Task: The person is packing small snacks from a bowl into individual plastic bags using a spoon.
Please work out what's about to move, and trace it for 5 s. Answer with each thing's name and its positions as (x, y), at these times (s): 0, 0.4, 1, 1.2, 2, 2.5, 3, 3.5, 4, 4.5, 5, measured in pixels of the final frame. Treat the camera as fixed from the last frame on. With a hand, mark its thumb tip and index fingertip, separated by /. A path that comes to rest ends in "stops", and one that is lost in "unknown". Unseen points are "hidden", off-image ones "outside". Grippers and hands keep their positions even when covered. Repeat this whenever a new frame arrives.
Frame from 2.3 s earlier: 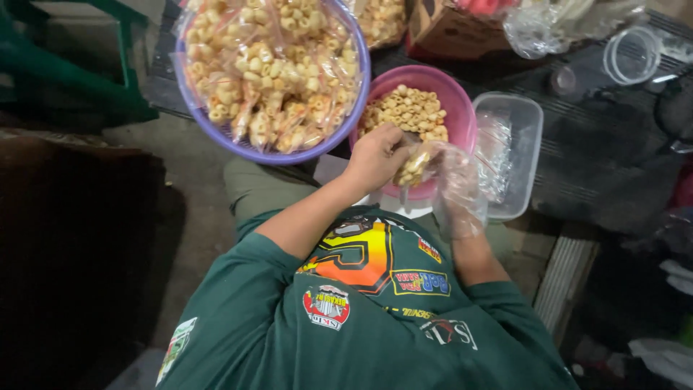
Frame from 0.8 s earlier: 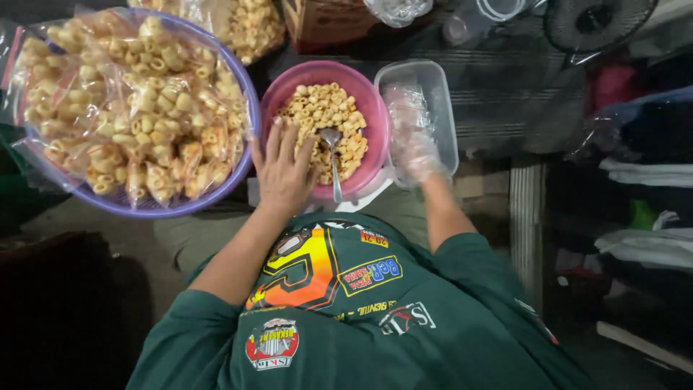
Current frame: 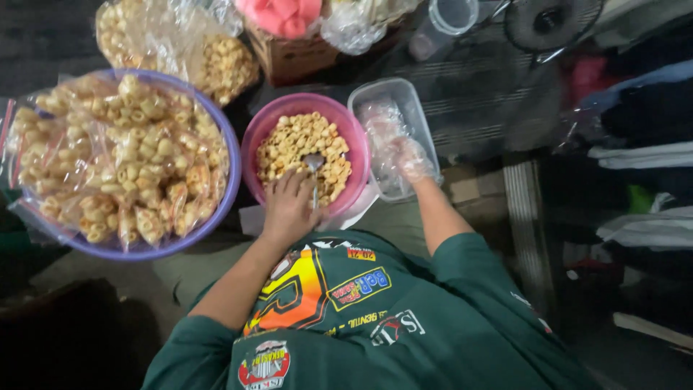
small clear zip bag: hidden (418, 144) (346, 171) (339, 181) (335, 185) (332, 185) (336, 177) (338, 181) stops
left hand: (321, 208)/(315, 180) (323, 198)/(313, 177) (341, 177)/(335, 168) (334, 178)/(335, 173) (345, 194)/(343, 187) (326, 180)/(323, 172) (319, 173)/(326, 175) (322, 177)/(327, 175) (323, 180)/(327, 175) (318, 178)/(327, 176) (323, 183)/(327, 180)
right hand: (394, 151)/(392, 143) (406, 138)/(413, 132) (341, 170)/(342, 158) (337, 181)/(338, 166) (336, 175)/(342, 169) (332, 189)/(334, 174) (347, 165)/(351, 161) (344, 171)/(349, 168) stops

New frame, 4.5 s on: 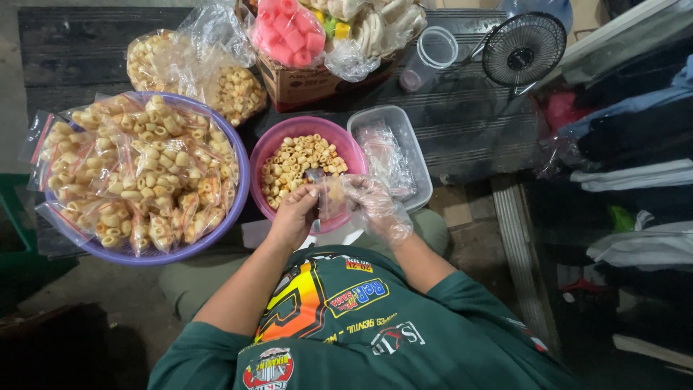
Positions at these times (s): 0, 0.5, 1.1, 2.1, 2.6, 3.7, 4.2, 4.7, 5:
small clear zip bag: (332, 195) (334, 199) (312, 191) (326, 201) (329, 207) stops
left hand: (317, 192)/(325, 191) (322, 197)/(325, 195) (305, 191)/(308, 187) (318, 199)/(321, 201) (328, 199)/(327, 201) (333, 206)/(330, 201) (327, 202)/(331, 198) (332, 212)/(333, 197) (329, 210)/(334, 196)
right hand: (343, 186)/(346, 182) (340, 190)/(344, 184) (324, 190)/(325, 182) (325, 191)/(327, 198) (328, 192)/(333, 199) (333, 193)/(336, 195) (336, 189)/(339, 194) stops

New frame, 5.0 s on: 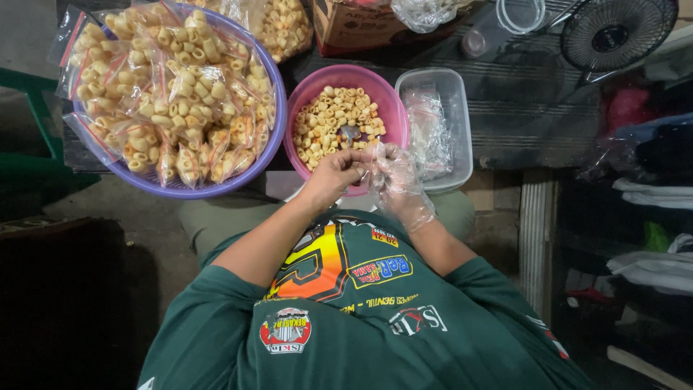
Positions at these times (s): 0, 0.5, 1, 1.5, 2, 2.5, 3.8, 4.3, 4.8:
small clear zip bag: (369, 167) (366, 167) (363, 158) (347, 165) (358, 161) (354, 169) (339, 153) (324, 146) (323, 143)
metal spoon: (350, 141) (350, 141) (350, 141) (350, 141) (350, 141) (350, 141) (337, 140) (344, 133) (360, 156)
left hand: (364, 172)/(371, 158) (362, 167)/(365, 162) (358, 166)/(355, 165) (344, 159)/(343, 163) (357, 168)/(357, 148) (357, 162)/(360, 158) (346, 161)/(335, 135) (339, 158)/(321, 135) (336, 153)/(319, 128)
right hand: (379, 153)/(380, 155) (370, 156)/(374, 159) (367, 146)/(382, 137) (349, 175)/(343, 170) (365, 153)/(363, 154) (342, 176)/(341, 159) (373, 177)/(363, 173) (370, 143)/(367, 137) (391, 154)/(389, 156)

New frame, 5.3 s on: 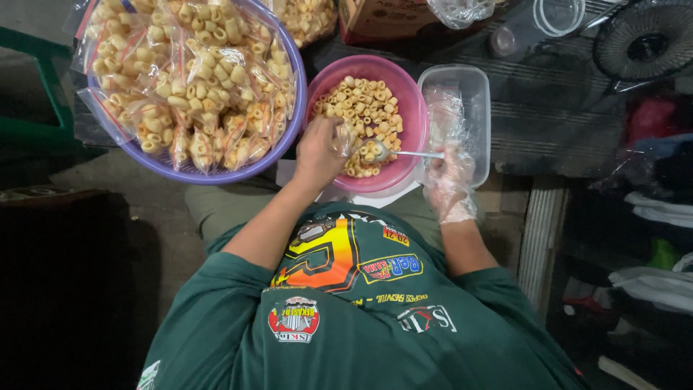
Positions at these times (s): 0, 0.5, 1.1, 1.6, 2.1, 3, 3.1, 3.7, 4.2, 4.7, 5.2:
small clear zip bag: (343, 140) (355, 150) (358, 151) (360, 149) (358, 146) (341, 129) (342, 129) (359, 147) (362, 143) (363, 147) (366, 152)
metal spoon: (405, 153) (412, 150) (391, 157) (389, 164) (390, 158) (400, 155) (400, 153) (410, 146) (387, 160) (387, 165) (397, 162)
left hand: (352, 146)/(343, 123) (351, 155)/(356, 130) (368, 165)/(357, 134) (360, 161)/(358, 132) (354, 155)/(355, 133) (356, 145)/(341, 111) (354, 144)/(342, 115) (369, 163)/(362, 130) (366, 158)/(361, 127) (369, 163)/(360, 134) (376, 176)/(372, 133)
right hand: (442, 144)/(439, 149) (456, 138)/(449, 145) (411, 155)/(405, 150) (394, 171)/(395, 172) (410, 169)/(411, 167) (432, 142)/(422, 146) (440, 139)/(430, 144) (439, 144)/(449, 138) (395, 168)/(397, 171) (399, 167)/(404, 180) (422, 166)/(432, 169)

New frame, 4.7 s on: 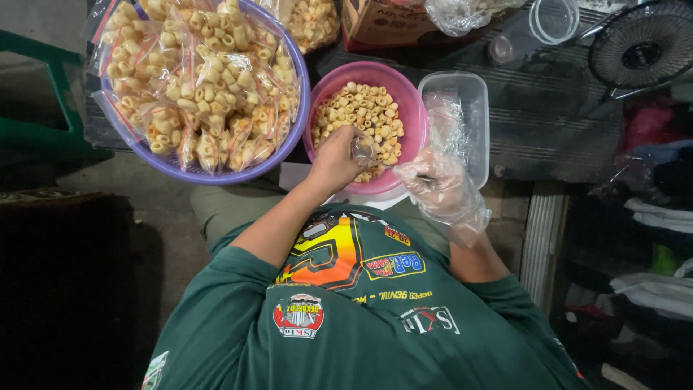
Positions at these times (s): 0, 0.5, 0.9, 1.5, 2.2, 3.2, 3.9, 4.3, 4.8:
small clear zip bag: (364, 151) (367, 155) (363, 149) (344, 134) (350, 136) (342, 133) stops
metal spoon: (388, 166) (398, 165) (400, 159) (394, 152) (416, 150) (392, 166) (398, 117) (399, 121) (405, 152)
left hand: (370, 166)/(361, 138) (377, 178)/(373, 136) (369, 169)/(365, 136) (358, 150)/(343, 118) (356, 150)/(350, 124) (357, 145)/(339, 113) (351, 145)/(334, 117) (346, 147)/(334, 119) (354, 145)/(339, 118)
right hand: (399, 167)/(405, 180) (422, 168)/(432, 170) (424, 175)/(432, 184) (413, 151)/(411, 148) (454, 144)/(448, 144) (415, 155)/(413, 154) (404, 129)/(400, 121) (414, 141)/(409, 139) (435, 149)/(431, 148)

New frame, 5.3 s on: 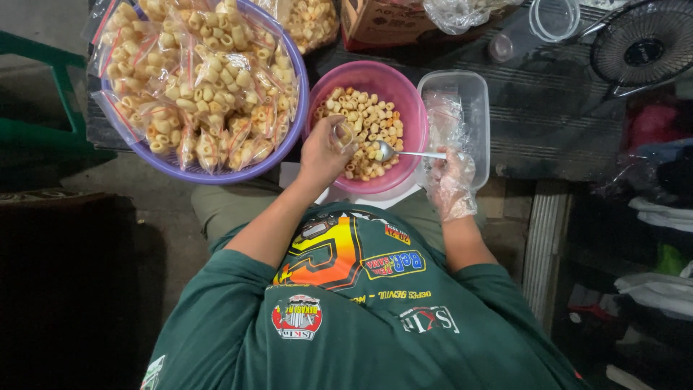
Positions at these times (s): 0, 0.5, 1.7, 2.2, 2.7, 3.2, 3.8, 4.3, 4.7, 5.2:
small clear zip bag: (342, 134) (356, 148) (333, 134) (334, 135) (339, 136) (354, 146) (358, 154) (345, 139) (334, 130) (336, 132)
metal spoon: (409, 154) (423, 151) (403, 143) (403, 151) (409, 150) (416, 149) (397, 165) (416, 141) (357, 158) (398, 167)
left hand: (355, 149)/(342, 118) (359, 161)/(362, 132) (347, 143)/(331, 114) (350, 144)/(335, 114) (353, 147)/(339, 117) (352, 155)/(355, 130) (364, 165)/(363, 135) (358, 150)/(346, 122) (351, 136)/(332, 107) (353, 139)/(334, 109)
right hand: (445, 148)/(440, 148) (458, 137)/(453, 137) (432, 146)/(426, 145) (424, 152)/(424, 149) (441, 150)/(437, 151) (459, 148)/(460, 154) (426, 178)/(429, 178) (453, 146)/(443, 152) (359, 172)/(366, 172) (419, 159)/(415, 165)

